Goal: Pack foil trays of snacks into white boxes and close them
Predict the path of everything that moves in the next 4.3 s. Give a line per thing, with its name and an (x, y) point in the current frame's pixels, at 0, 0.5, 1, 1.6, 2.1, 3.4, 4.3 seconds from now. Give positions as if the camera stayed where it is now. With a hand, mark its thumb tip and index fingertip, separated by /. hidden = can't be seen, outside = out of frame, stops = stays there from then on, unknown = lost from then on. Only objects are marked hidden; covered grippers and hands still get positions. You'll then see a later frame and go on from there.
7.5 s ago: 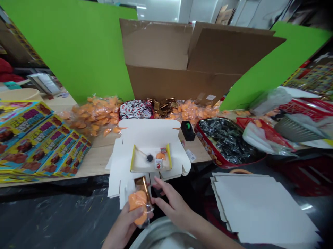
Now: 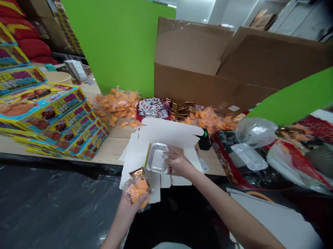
yellow printed box with white interior: (165, 154) (167, 156) (168, 156) (165, 153) (166, 154) (170, 169) (169, 152)
clear packets of orange snacks: (138, 192) (158, 155) (157, 156) (156, 157) (157, 157) hidden hidden
left hand: (145, 190)/(137, 178) (162, 160)/(156, 146) (149, 156)/(148, 150) (151, 164)/(149, 155) (153, 161)/(154, 153) (151, 177)/(155, 161) (157, 151)/(144, 137)
right hand: (167, 169)/(164, 166) (183, 169)/(176, 162) (187, 169)/(185, 160) (162, 162)/(162, 155) (164, 165)/(164, 159) (186, 179)/(185, 162) (190, 151)/(185, 142)

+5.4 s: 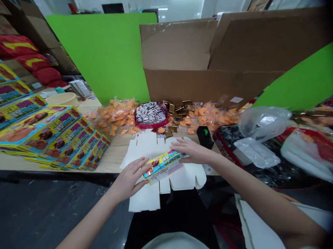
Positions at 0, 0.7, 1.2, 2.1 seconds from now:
yellow printed box with white interior: (163, 165) (169, 154) stops
left hand: (145, 181)/(151, 165) (158, 162)/(167, 152) (160, 162)/(167, 151) (160, 165)/(167, 157)

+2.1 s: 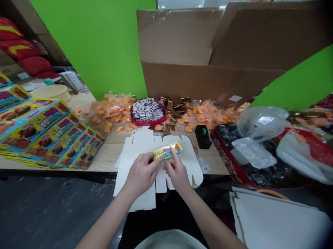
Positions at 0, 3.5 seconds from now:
stack of foil trays: (252, 154) (258, 146)
left hand: (157, 165)/(164, 157) (195, 179)/(192, 164)
right hand: (166, 161)/(169, 147) (266, 152)/(269, 155)

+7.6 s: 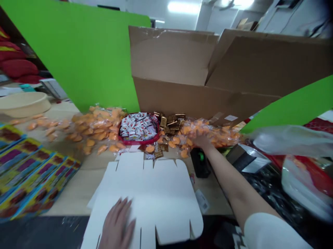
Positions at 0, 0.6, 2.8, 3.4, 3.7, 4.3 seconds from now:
flat white box blank: (146, 201) (137, 221) outside (162, 226) (173, 224) (167, 228)
left hand: (129, 220)/(130, 202) (82, 236)/(88, 223) (125, 190)/(129, 189) (141, 190)/(138, 186) (142, 191)/(139, 184) (126, 241)/(140, 217)
right hand: (190, 135)/(196, 130) (171, 243)/(164, 230) unknown

